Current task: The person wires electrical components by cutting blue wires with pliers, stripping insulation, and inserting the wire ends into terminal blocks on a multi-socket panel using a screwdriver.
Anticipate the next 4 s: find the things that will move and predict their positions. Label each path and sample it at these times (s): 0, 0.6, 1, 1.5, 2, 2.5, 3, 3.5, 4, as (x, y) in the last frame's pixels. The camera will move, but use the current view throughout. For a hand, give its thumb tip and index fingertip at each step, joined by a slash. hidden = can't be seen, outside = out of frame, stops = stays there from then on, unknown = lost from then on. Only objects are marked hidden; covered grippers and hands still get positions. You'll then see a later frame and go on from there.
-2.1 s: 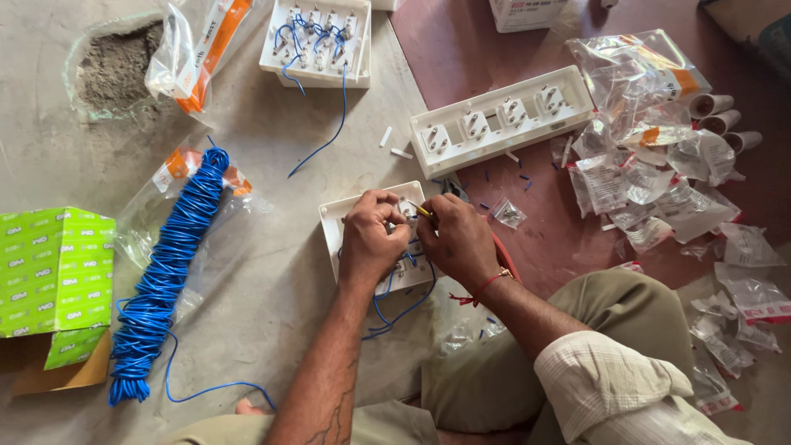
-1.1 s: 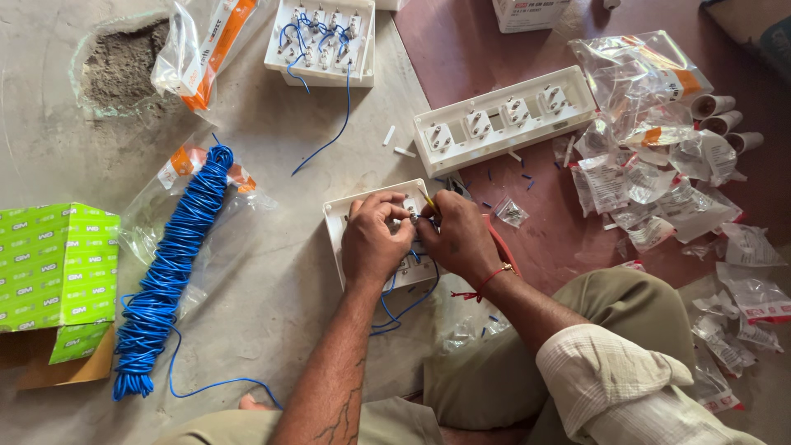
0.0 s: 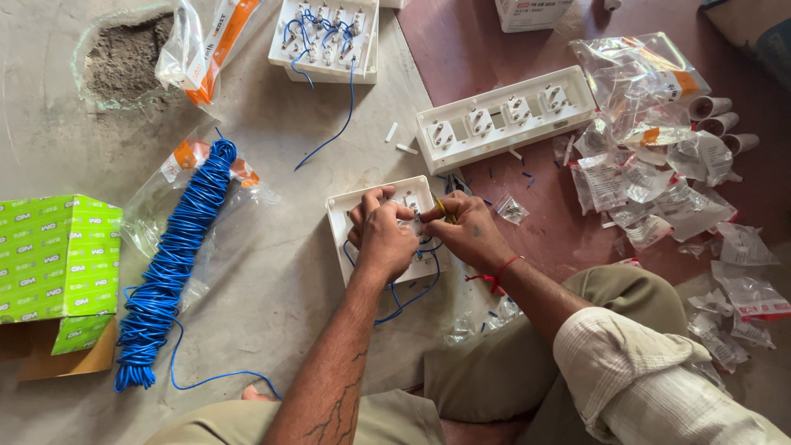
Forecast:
yellow screwdriver: (441, 208) (431, 213) (451, 209) (451, 210) (439, 210) (431, 214) (419, 209) stops
strand of blue wire: (410, 300) (416, 298) (420, 294) (425, 289) (426, 284) stops
left hand: (408, 237)/(412, 221) (418, 226)/(413, 217) (419, 222)/(408, 213) (434, 216)/(411, 217) (435, 216)/(407, 214) (434, 213)/(408, 216) (426, 212)/(409, 214) (424, 207)/(410, 216) (423, 209)/(399, 208)
right hand: (428, 230)/(423, 220) (428, 225)/(434, 219) (437, 219)/(435, 197) (445, 221)/(442, 203) (437, 221)/(426, 210) (437, 215)/(421, 214) (434, 212)/(419, 213) (420, 203)/(417, 188) (425, 205)/(430, 193)

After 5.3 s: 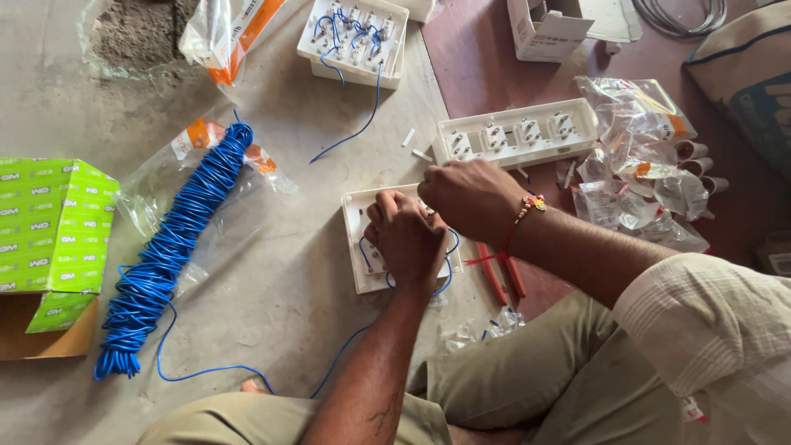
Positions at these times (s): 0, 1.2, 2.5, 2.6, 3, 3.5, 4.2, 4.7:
right hand: (439, 204)/(440, 203) (442, 210)/(450, 213) (450, 225)/(449, 210) (450, 225)/(447, 208) (452, 211)/(448, 206) (454, 208)/(453, 203) (452, 207)/(452, 205) (452, 205)/(467, 210)

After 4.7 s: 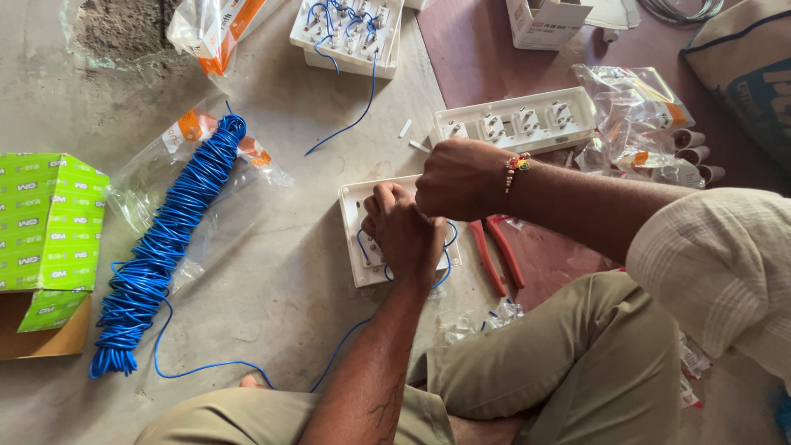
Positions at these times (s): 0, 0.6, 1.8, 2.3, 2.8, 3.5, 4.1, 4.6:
right hand: (444, 194)/(460, 199) (444, 200)/(455, 200) (451, 198)/(451, 198) (456, 203)/(461, 201) (457, 201)/(466, 201) (450, 195)/(451, 189) (448, 202)/(458, 203) (456, 205)/(450, 212)

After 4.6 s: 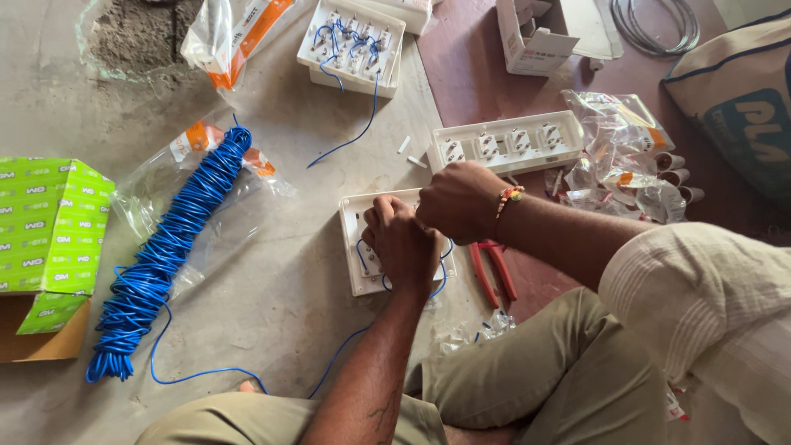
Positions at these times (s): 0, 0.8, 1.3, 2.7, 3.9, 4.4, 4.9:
strand of blue wire: (439, 288) (439, 289) (440, 289) (440, 290) (420, 252) (418, 248) (408, 251)
left hand: (423, 219)/(405, 213) (429, 230)/(411, 216) (436, 224)/(417, 216) (422, 220)/(410, 212) (435, 258)/(421, 240) (397, 251)/(409, 237) (390, 273)/(388, 265)
right hand: (452, 220)/(447, 226) (444, 215)/(455, 219) (439, 218)/(445, 226) (432, 233)/(448, 230) (436, 232)/(430, 221) (437, 229)/(432, 219) (434, 226)/(430, 217)

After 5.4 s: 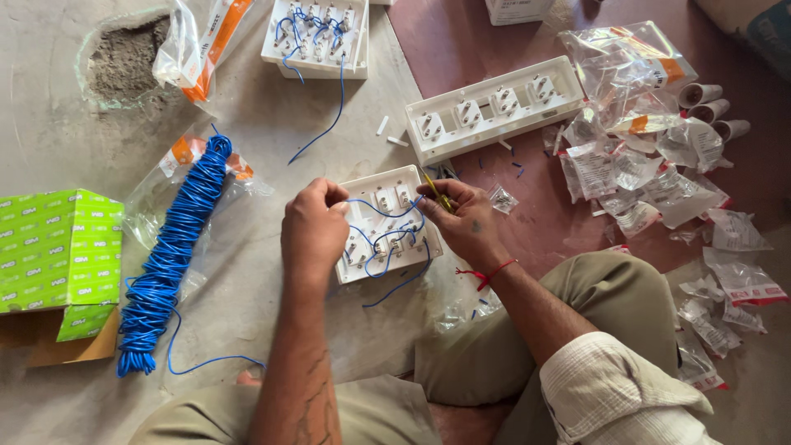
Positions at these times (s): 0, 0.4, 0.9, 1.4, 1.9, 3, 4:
yellow screwdriver: (439, 194) (429, 193) (425, 199) (417, 208) (415, 213) (434, 221) (434, 234)
red-handled pliers: (473, 220) (473, 220) (473, 220) (473, 220) (473, 220) (455, 214) (433, 243)
strand of blue wire: (373, 208) (400, 211) (386, 210) (379, 214) (373, 214) (378, 216) (373, 206)
left hand: (345, 205)/(339, 196) (411, 211)/(402, 204) (383, 215)/(380, 213) (371, 216)/(371, 210) (379, 214)/(369, 212) (371, 212)/(370, 205) (366, 197)/(356, 197)
right hand: (419, 201)/(419, 192) (413, 205)/(418, 197) (414, 210)/(413, 199) (402, 217)/(410, 211) (400, 220)/(408, 214) (433, 230)/(437, 215) (441, 254)/(422, 222)

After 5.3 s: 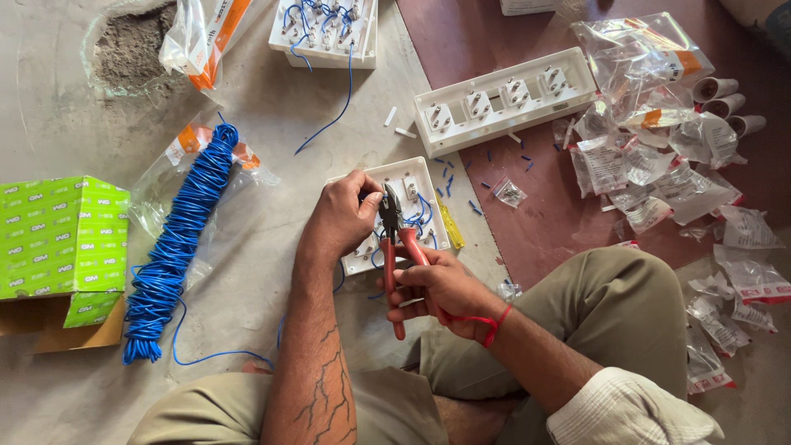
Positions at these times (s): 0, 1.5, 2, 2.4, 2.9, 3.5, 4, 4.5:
red-handled pliers: (398, 247) (408, 243) (408, 242) (421, 221) (473, 200) (493, 223) stops
strand of blue wire: (377, 195) (381, 193) (382, 192) (359, 169) (362, 186) (376, 213) (386, 196) (376, 201)
left hand: (378, 194)/(376, 190) (383, 194)/(384, 192) (383, 194)/(384, 193) (356, 169)/(358, 170) (372, 189)/(363, 179) (364, 214)/(381, 199) (385, 197)/(386, 185) (392, 202)/(386, 193)
right hand: (401, 273)/(384, 251) (388, 264)/(393, 266) (386, 269)/(403, 276) (428, 246)/(421, 257) (478, 241)/(492, 195) (428, 214)/(412, 201) (420, 212)/(418, 193) (423, 189)/(424, 181)

